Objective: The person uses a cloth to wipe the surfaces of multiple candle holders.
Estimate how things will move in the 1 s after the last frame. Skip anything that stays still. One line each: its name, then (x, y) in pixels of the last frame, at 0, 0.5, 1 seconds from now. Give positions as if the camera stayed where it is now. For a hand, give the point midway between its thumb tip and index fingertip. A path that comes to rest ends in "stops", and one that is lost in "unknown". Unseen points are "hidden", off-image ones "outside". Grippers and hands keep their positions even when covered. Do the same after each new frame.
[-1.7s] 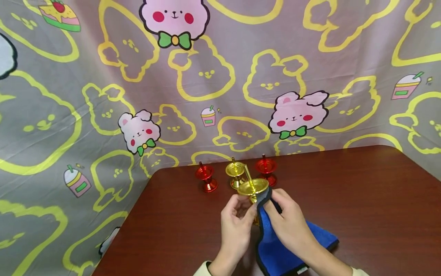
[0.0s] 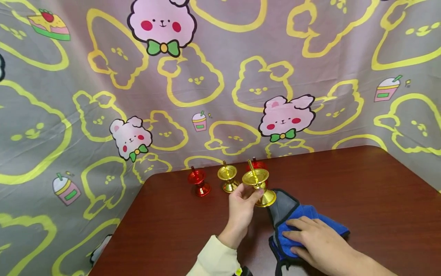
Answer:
gold candle holder: (259, 186) (282, 184) (286, 174)
blue and gray cloth: (302, 225) (335, 207) (348, 197)
left hand: (262, 187) (284, 185) (289, 176)
right hand: (286, 245) (318, 221) (332, 208)

